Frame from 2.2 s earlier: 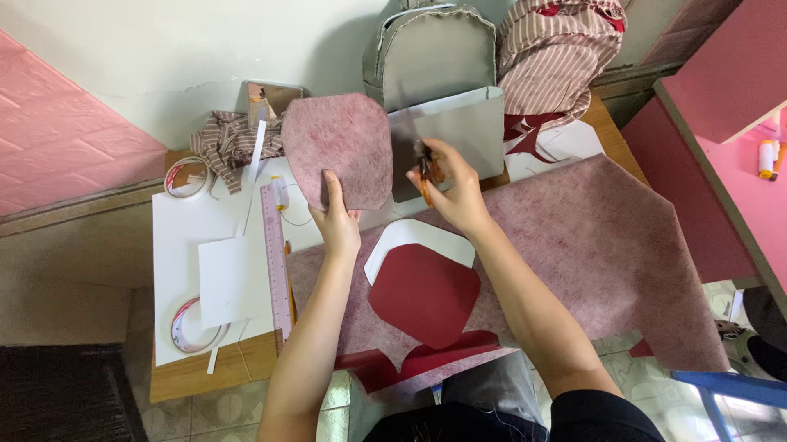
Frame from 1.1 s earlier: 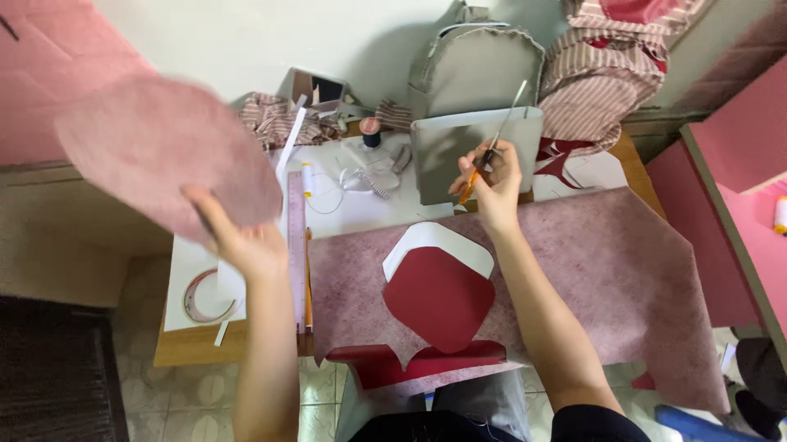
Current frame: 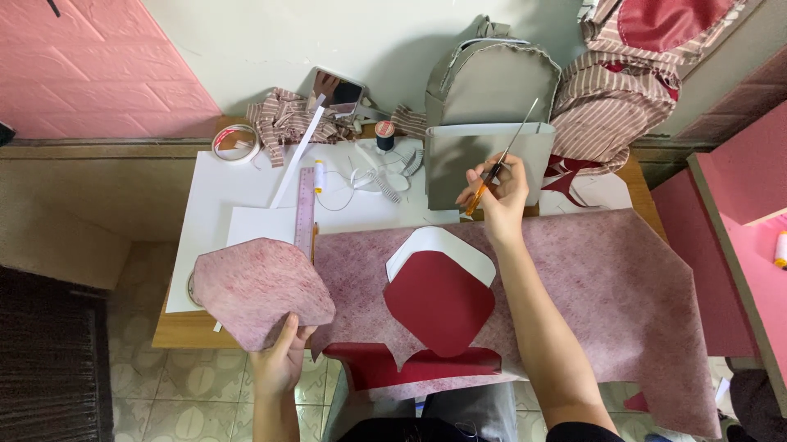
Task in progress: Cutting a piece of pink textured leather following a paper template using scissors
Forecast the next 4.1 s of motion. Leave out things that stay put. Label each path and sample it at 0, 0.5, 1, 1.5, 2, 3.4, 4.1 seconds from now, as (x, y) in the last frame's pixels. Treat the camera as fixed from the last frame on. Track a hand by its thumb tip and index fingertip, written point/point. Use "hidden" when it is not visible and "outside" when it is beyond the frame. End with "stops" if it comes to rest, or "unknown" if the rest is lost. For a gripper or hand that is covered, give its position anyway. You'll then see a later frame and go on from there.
rounded pink leather piece: (263, 291) (255, 283) (267, 239) (419, 122) (412, 130) (421, 134) (424, 135)
orange-handled scissors: (494, 171) (491, 172) (481, 181) (471, 183) (474, 187) (467, 193) (471, 194)
left hand: (296, 322)/(270, 295) (290, 310)/(265, 291) (296, 263)/(279, 250) (419, 140)/(406, 128) (407, 153)/(405, 158) (416, 161)/(418, 166) (418, 160)/(422, 171)
right hand: (472, 172)/(489, 165) (467, 176)/(487, 169) (455, 178)/(475, 176) (449, 185)/(463, 179) (456, 184)/(465, 180) (454, 199)/(454, 189) (457, 198)/(456, 189)

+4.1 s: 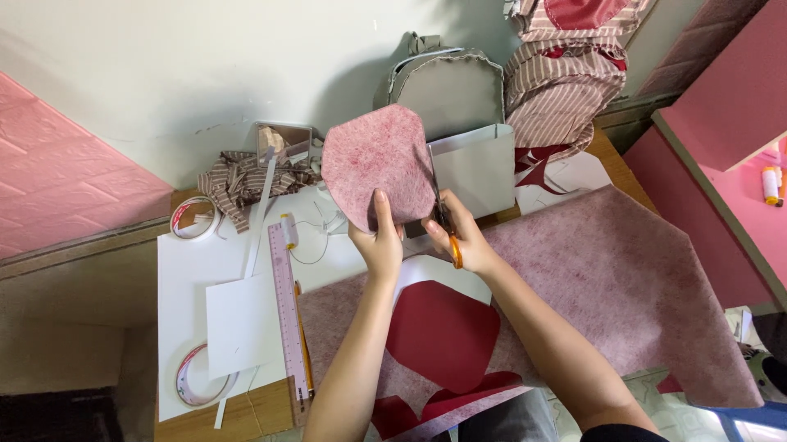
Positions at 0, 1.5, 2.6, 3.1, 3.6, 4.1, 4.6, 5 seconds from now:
rounded pink leather piece: (379, 167) (389, 170) (400, 178) (409, 180) (411, 181) stops
orange-handled scissors: (443, 212) (449, 210) (462, 204) (466, 201) stops
right hand: (430, 221)/(426, 210) (435, 217)/(434, 214) (448, 209)/(446, 205) (453, 205)/(452, 202) stops

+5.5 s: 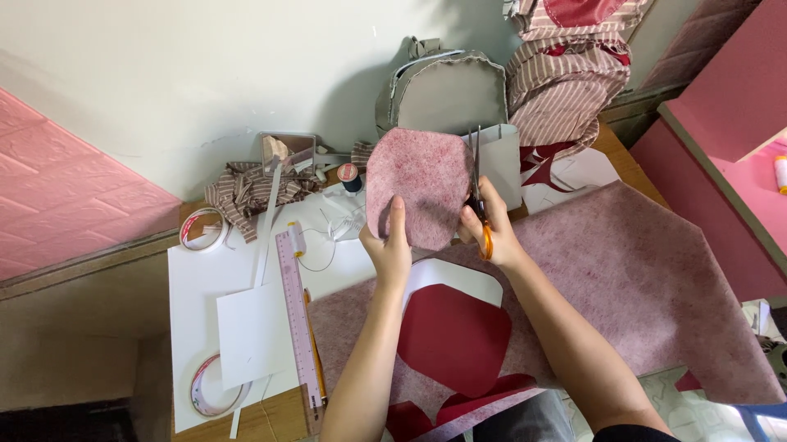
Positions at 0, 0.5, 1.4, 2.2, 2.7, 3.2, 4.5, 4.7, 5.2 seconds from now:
rounded pink leather piece: (418, 187) (417, 187) (417, 186) (384, 173) (386, 170) (389, 169) (399, 171) (399, 171) (390, 170)
orange-handled scissors: (477, 203) (477, 203) (477, 203) (460, 207) (455, 213) stops
left hand: (398, 199)/(401, 195) (397, 199)/(398, 194) (397, 199)/(399, 195) (382, 191)/(391, 210) (398, 196)/(396, 201) (406, 196)/(391, 189) (419, 198)/(398, 190) (418, 198)/(399, 189) (412, 197)/(391, 189)
right hand: (465, 204)/(462, 204) (464, 205)/(462, 202) (464, 206)/(460, 204) (445, 214)/(447, 212) (443, 221)/(440, 218) stops

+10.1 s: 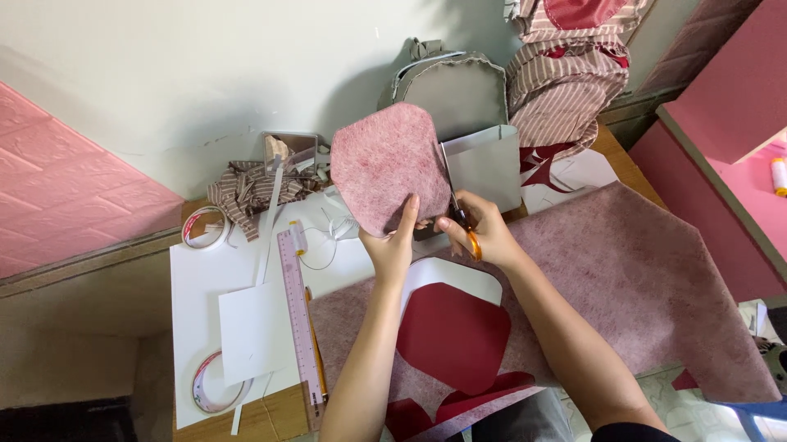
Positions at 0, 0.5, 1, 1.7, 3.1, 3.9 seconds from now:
rounded pink leather piece: (390, 168) (389, 168) (388, 168) (387, 168) (392, 169) (439, 186)
orange-handled scissors: (455, 206) (455, 207) (454, 207) (455, 207) (462, 204) (499, 184)
left hand: (413, 196)/(399, 196) (413, 199)/(402, 199) (412, 198)/(401, 199) (411, 197)/(397, 194) (417, 199)/(399, 194) (430, 204)/(408, 186)
right hand: (439, 220)/(440, 215) (439, 220)/(440, 215) (440, 218)/(442, 215) (442, 220)/(438, 217) (444, 217)/(447, 208) (472, 188)/(477, 190)

